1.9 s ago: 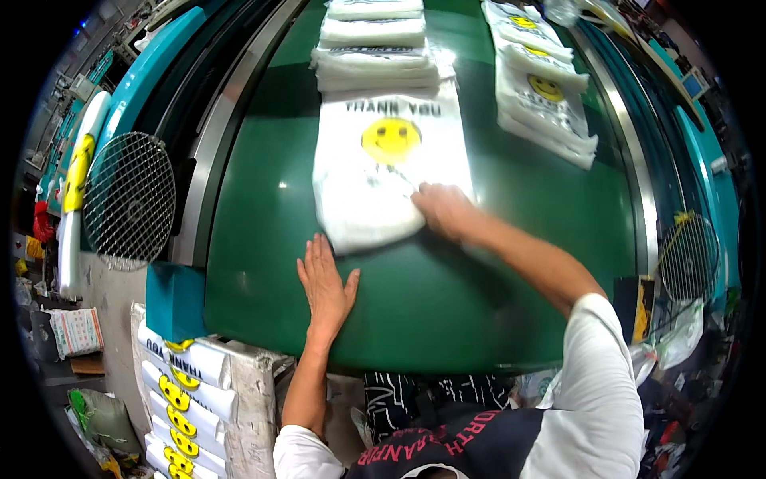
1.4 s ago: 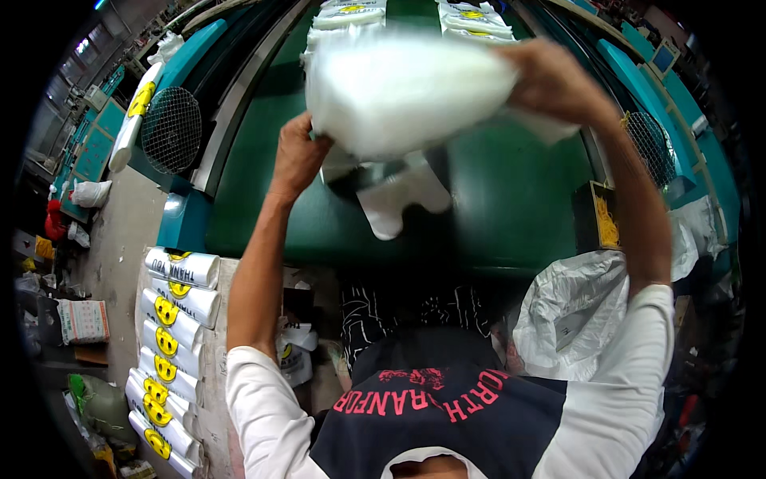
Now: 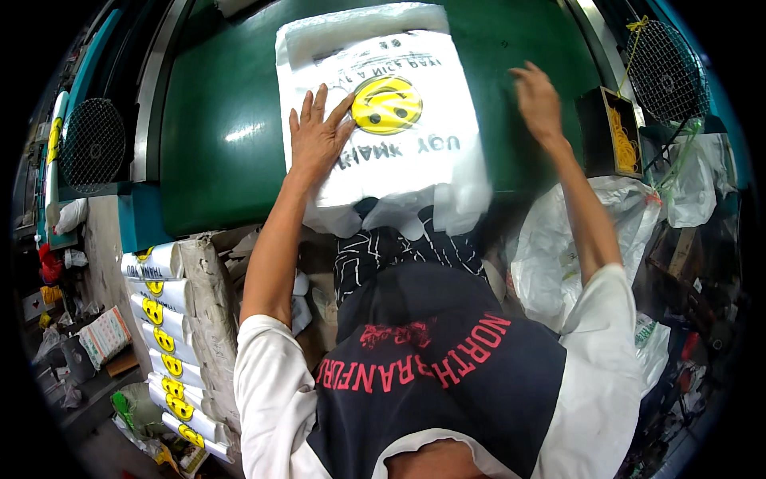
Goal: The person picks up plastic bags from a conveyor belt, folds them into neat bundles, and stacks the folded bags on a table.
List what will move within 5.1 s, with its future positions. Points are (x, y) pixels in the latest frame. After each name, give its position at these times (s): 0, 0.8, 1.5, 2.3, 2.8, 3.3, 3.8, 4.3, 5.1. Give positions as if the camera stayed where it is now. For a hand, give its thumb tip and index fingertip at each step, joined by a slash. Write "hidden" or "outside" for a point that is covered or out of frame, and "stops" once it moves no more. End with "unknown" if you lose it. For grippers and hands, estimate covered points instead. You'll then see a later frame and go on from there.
white smiley plastic bag bundle: (383, 120) (383, 120) (350, 139) (380, 130) (366, 223) (374, 234) (355, 241) (369, 216) (386, 240)
left hand: (349, 122)/(348, 96) (237, 348)/(208, 328) (314, 186)/(291, 186) (343, 221)/(335, 195) (387, 305)/(382, 267) (389, 255)/(361, 159) (399, 264)/(411, 202) (393, 275)/(416, 238) (401, 282)/(402, 238)
right hand: (511, 83)/(510, 67) (494, 41)/(513, 17) (405, 187)/(404, 144) (487, 193)/(469, 185) (425, 287)/(416, 260) (414, 242)/(425, 236) (385, 259)/(398, 251) (400, 228)/(412, 225) (446, 211)/(441, 199)

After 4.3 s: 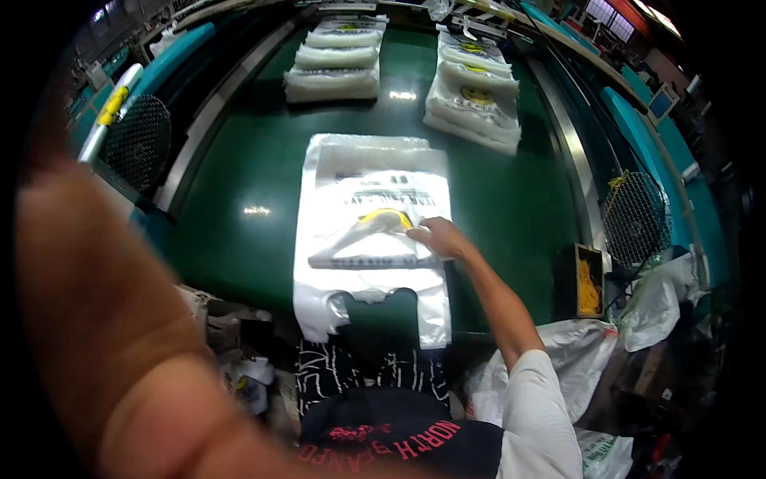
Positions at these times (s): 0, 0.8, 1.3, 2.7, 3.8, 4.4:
white smiley plastic bag bundle: (377, 216) (394, 240) (387, 237) (412, 261) (179, 454) (173, 455)
white smiley plastic bag bundle: (371, 285) (371, 285) (371, 285) (371, 285) (290, 259) (287, 272)
left hand: (400, 274)/(424, 238) (407, 282)/(409, 238) (382, 283)/(392, 238) (396, 314)/(395, 299) (173, 461)/(161, 463) (294, 364)/(277, 335)
right hand: (407, 228)/(419, 226) (454, 212)/(448, 200) (433, 273)/(427, 225) (471, 229)/(471, 216) (349, 306)/(336, 290) (435, 304)/(399, 251)

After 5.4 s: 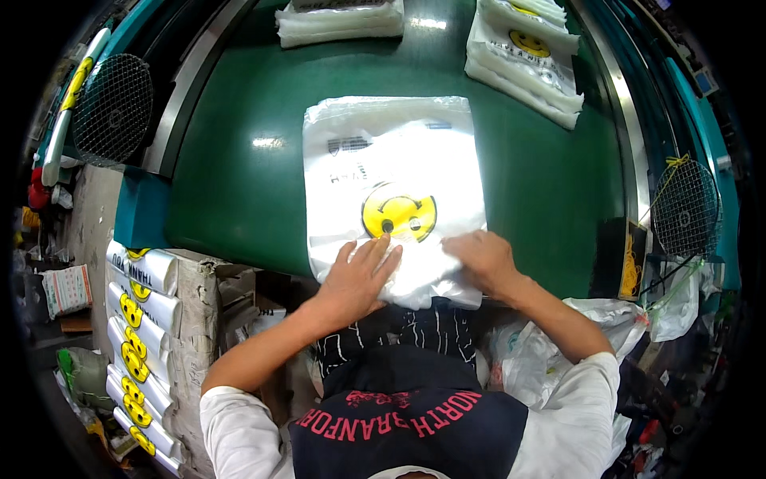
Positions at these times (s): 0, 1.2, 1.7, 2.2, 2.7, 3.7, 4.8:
white smiley plastic bag bundle: (395, 204) (399, 238) (412, 226) (414, 226) (477, 285) (277, 326) (133, 335)
white smiley plastic bag bundle: hidden (402, 161) (402, 161) (402, 161) (402, 161) (402, 161) (393, 227)
left hand: (383, 295)/(390, 245) (407, 273)/(421, 226) (375, 217)/(364, 198) (399, 223)/(364, 213) (437, 303)/(438, 268) (267, 316)/(271, 312) (338, 245)/(339, 239)
right hand: (456, 260)/(449, 242) (451, 271)/(451, 227) (449, 207)/(463, 206) (623, 251)/(626, 252) (625, 244)/(627, 244) (441, 368)/(413, 314) (467, 268)/(465, 261)

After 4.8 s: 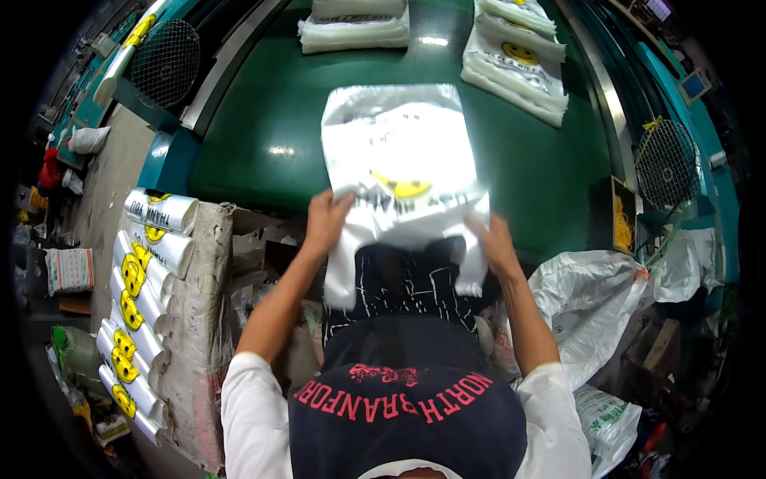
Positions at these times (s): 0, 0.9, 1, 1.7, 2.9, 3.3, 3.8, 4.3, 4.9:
white smiley plastic bag bundle: (401, 180) (400, 147) (398, 146) (418, 169) (416, 165) (441, 197) (537, 205) (249, 198) (149, 246)
left hand: (351, 197)/(352, 196) (391, 231)/(413, 191) (390, 221)/(403, 196) (436, 234)/(450, 189) (402, 170)/(388, 146) (430, 193)/(414, 199) (502, 225)/(502, 223) (219, 223)/(232, 220) (246, 169)/(240, 142)
right hand: (468, 219)/(467, 217) (439, 198)/(437, 178) (448, 223)/(443, 190) (470, 125)/(472, 124) (524, 154)/(529, 156) (623, 216)/(626, 218) (543, 210)/(533, 189) (465, 178)/(456, 144) (527, 96)/(526, 94)

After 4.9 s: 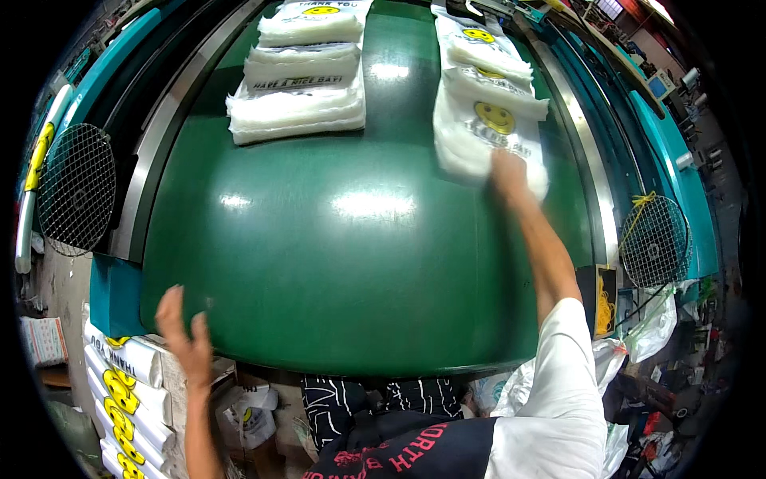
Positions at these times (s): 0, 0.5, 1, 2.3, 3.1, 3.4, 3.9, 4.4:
white smiley plastic bag bundle: (491, 138) (430, 310) (518, 234) (400, 247) (397, 244) (390, 211) (413, 285) (406, 290)
left hand: (194, 317)/(179, 289) (330, 333)/(340, 307) (381, 210)/(383, 170) (344, 321)/(334, 290) (394, 310)/(401, 276) (400, 258)/(421, 233) (403, 314)/(399, 272) (363, 300)/(358, 272)
right hand: (498, 163)/(496, 161) (488, 353)/(468, 336) (576, 251)/(574, 225) (458, 292)/(475, 255) (441, 282)/(440, 264) (442, 219)/(455, 227) (476, 264)/(466, 249) (442, 288)/(454, 273)

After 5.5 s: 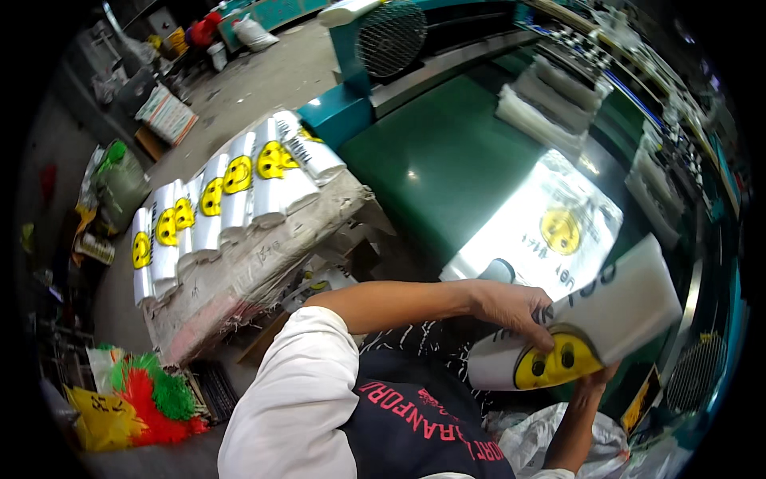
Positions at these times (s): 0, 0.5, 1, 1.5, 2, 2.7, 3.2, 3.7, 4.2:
white smiley plastic bag bundle: (572, 335) (319, 138) (297, 155) stops
white smiley plastic bag bundle: (551, 234) (557, 252) (545, 253) (526, 261) (532, 249) (556, 259) (512, 293) (506, 290) (507, 279)
left hand: (546, 349)/(549, 343) (307, 157)/(304, 168) (490, 208)/(483, 197) (464, 291)/(481, 269) (510, 307)/(532, 278) (533, 288)/(557, 282) (514, 314)/(519, 294) (500, 268)/(510, 253) (536, 281)/(520, 257)
right hand: (616, 336)/(607, 317) (544, 306)/(555, 282) (556, 281)/(546, 270) (547, 374)/(564, 345) (546, 295)/(558, 294) (586, 294)/(589, 300) (571, 326)/(575, 314) (558, 309)/(565, 306) (643, 388)/(644, 392)

